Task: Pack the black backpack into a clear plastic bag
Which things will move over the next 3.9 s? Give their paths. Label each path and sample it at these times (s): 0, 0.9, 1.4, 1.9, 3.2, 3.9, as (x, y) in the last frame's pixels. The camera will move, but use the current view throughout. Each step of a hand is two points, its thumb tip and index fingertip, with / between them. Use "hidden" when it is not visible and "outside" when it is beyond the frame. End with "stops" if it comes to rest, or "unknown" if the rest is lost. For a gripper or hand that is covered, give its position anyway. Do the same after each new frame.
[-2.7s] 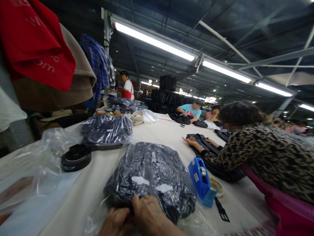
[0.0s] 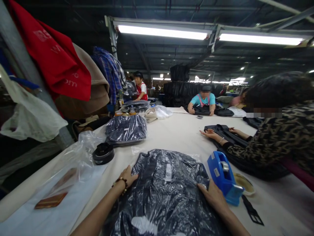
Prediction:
black backpack in clear plastic bag: (164, 195) (177, 119) (158, 188) (158, 188) (160, 190) (161, 197)
left hand: (137, 174)/(131, 167) (126, 127)/(127, 127) (117, 178)/(119, 179) (125, 186)/(124, 176) (107, 208)/(108, 198) (127, 225)/(129, 202)
right hand: (199, 183)/(203, 179) (215, 137)/(214, 134) (207, 193)/(204, 191) (190, 182)/(194, 174) (184, 177)/(190, 168) (184, 195)/(186, 183)

